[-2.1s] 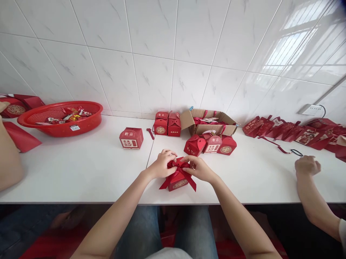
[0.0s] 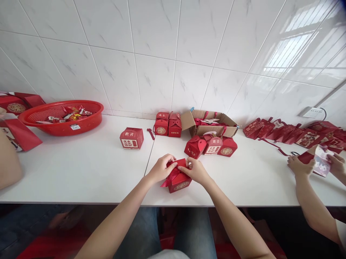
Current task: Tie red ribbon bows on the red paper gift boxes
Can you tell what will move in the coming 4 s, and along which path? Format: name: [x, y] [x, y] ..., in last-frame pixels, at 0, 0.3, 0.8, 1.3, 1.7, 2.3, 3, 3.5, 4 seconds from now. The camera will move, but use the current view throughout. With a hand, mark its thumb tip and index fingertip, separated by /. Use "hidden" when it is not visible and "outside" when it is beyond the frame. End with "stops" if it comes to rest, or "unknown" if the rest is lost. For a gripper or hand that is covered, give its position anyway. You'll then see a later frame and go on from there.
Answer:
red ribbon bow: [176, 167] [176, 167] [180, 163] [185, 166] [185, 165] [184, 164] [175, 164] [179, 166] [178, 166]
left hand: [176, 163]/[174, 166] [176, 162]/[173, 166] [183, 166]/[182, 167] [183, 166]/[181, 168] [182, 165]/[180, 167] [181, 164]/[180, 164] [172, 161]/[171, 164] [172, 159]/[170, 161] [173, 158]/[171, 163]
right hand: [179, 166]/[190, 168] [179, 168]/[190, 169] [183, 159]/[187, 162] [191, 156]/[192, 157] [192, 168]/[199, 177] [193, 171]/[197, 178] [178, 164]/[176, 165] [189, 154]/[187, 155] [187, 159]/[191, 167]

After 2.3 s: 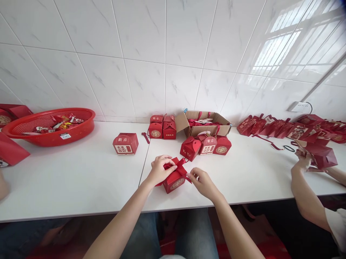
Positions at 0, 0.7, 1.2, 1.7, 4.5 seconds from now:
red paper gift box with gold emblem: [174, 179] [174, 179] [174, 179] [173, 180] [245, 166]
red ribbon bow: [180, 166] [170, 167] [175, 169] [174, 169] [247, 158]
left hand: [176, 166]/[175, 166] [167, 164]/[166, 167] [167, 162]/[165, 164] [168, 161]/[166, 166] [182, 178]/[185, 193]
right hand: [189, 172]/[193, 180] [173, 167]/[171, 168] [184, 156]/[182, 157] [181, 161]/[186, 169] [236, 178]/[267, 176]

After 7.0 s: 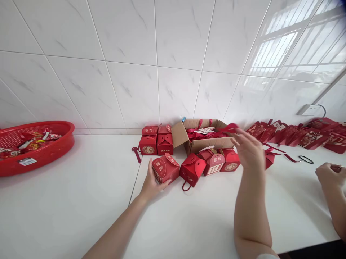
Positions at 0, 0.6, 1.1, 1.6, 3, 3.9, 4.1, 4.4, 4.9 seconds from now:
red paper gift box with white label: [165, 169] [167, 170] [170, 171] [170, 171] [169, 174] [163, 195] [164, 196] [164, 196] [167, 200]
long red satin ribbon: [229, 130] [203, 229] [206, 230] [214, 237] [220, 246] [197, 226] [195, 232] stops
left hand: [169, 180]/[150, 159] [170, 187]/[147, 161] [165, 209]/[154, 186] [164, 209]/[156, 197] [171, 188]/[159, 166] [153, 211]/[161, 177] [153, 211]/[161, 177] [153, 211]/[161, 177] [154, 216]/[165, 182]
right hand: [240, 142]/[240, 135] [214, 204]/[214, 204] [213, 215]/[210, 206] [217, 220]/[215, 210] [212, 211]/[210, 199] [195, 184]/[196, 180] [193, 192]/[193, 187] [195, 197]/[194, 192] [199, 199]/[197, 197]

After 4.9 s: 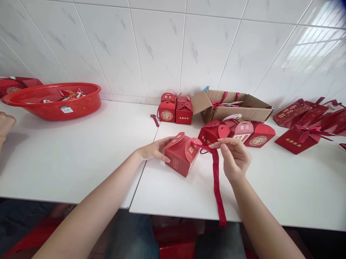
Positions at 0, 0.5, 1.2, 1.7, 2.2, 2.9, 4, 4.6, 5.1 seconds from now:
red paper gift box with white label: [182, 155] [183, 156] [189, 166] [189, 171] [189, 172] [191, 168] stops
long red satin ribbon: [216, 176] [214, 178] [214, 185] [209, 187] [211, 180] [201, 177] [200, 175] stops
left hand: [170, 162]/[181, 138] [172, 163]/[183, 137] [175, 174]/[191, 147] [174, 178]/[192, 151] [173, 180]/[193, 149] [174, 141]/[171, 141] [175, 140]/[174, 138] [177, 142]/[175, 138] [178, 143]/[176, 143]
right hand: [222, 147]/[220, 143] [223, 152]/[220, 147] [200, 153]/[201, 147] [200, 162]/[195, 159] [209, 158]/[207, 156] [205, 159]/[198, 154] [199, 157]/[192, 153] [198, 157]/[191, 151] [199, 154]/[193, 148]

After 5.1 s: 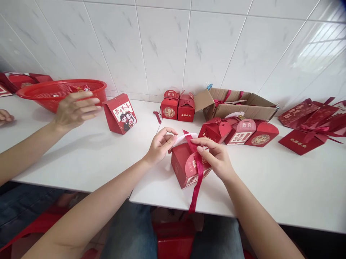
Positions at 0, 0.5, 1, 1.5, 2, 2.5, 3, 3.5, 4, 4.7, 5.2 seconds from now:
red paper gift box with white label: [189, 163] [187, 165] [190, 164] [187, 165] [190, 166] [182, 164] [177, 159] [177, 159] [173, 155] [177, 159] [177, 158]
long red satin ribbon: [199, 165] [201, 168] [196, 159] [167, 153] [186, 152] [152, 126] [158, 112] [164, 108] [162, 101] stops
left hand: [177, 136]/[176, 137] [193, 132]/[181, 139] [185, 97]/[175, 120] [169, 65]/[165, 94] [127, 46]/[140, 73] [113, 43]/[124, 65] [147, 35]/[155, 63] [171, 55]/[164, 41] [171, 39]/[166, 45] [175, 39]/[170, 43] [172, 33]/[167, 40]
right hand: [197, 148]/[191, 142] [198, 149]/[189, 140] [226, 132]/[221, 131] unknown

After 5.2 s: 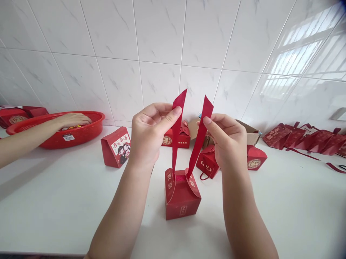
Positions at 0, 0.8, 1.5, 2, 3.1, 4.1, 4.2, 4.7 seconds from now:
long red satin ribbon: [175, 151] [199, 144] [188, 149] [183, 144] [180, 175] [180, 180] stops
left hand: [182, 108]/[178, 110] [207, 128]/[195, 132] [192, 141]/[192, 143] [189, 137]/[195, 136] [119, 177]/[120, 180] [125, 183]/[123, 171] [141, 180]/[138, 168] [177, 185]/[169, 176]
right hand: [206, 119]/[204, 121] [199, 121]/[193, 134] [197, 149]/[194, 154] [200, 138]/[191, 137] [237, 174]/[238, 183] [242, 190]/[239, 185] [225, 186]/[222, 181] [186, 188]/[196, 182]

